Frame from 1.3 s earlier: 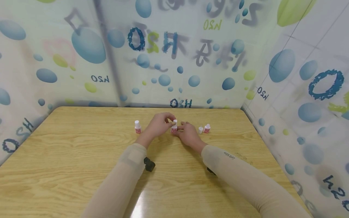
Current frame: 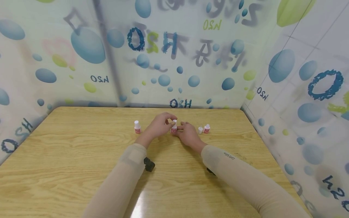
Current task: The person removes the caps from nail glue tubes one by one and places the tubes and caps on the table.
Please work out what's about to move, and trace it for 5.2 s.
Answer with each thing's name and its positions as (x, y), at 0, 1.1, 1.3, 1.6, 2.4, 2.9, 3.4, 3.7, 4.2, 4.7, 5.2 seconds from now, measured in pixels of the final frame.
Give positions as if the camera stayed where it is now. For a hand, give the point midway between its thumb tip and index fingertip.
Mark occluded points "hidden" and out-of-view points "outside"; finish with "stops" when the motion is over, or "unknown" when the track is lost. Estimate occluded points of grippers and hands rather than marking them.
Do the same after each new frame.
white nail glue cap: (174, 122) (175, 122) (175, 122) (175, 122) (175, 121) (174, 119) (171, 118) (169, 117) (166, 124) (167, 126) (168, 127)
left hand: (173, 121) (171, 122) (172, 122) (172, 122) (173, 121) (173, 118) (170, 117) (168, 118) (166, 124) (165, 127) (165, 127)

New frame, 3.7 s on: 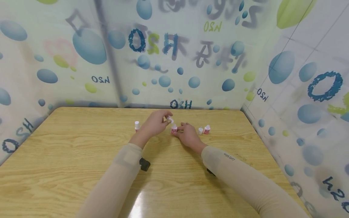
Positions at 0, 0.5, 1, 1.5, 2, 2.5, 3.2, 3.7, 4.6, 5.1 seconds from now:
white nail glue cap: (169, 118) (166, 124) (167, 126) (168, 128) (167, 129) stops
left hand: (169, 118) (167, 124) (165, 128) (165, 128) (164, 130) (165, 132) (165, 134) (161, 131) (136, 112) (129, 116)
right hand: (171, 131) (171, 131) (171, 131) (171, 131) (171, 131) (172, 131) (172, 132) (172, 131) (152, 110) (140, 115)

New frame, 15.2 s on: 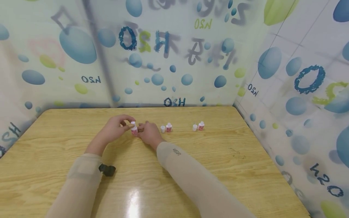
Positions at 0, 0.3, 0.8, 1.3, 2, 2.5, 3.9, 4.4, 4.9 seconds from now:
white nail glue cap: (133, 124) (133, 123) (132, 123) (130, 119) (123, 124) (124, 126) (127, 131) stops
left hand: (131, 124) (131, 123) (131, 122) (130, 120) (125, 123) (124, 127) (126, 130) (124, 134) (124, 133)

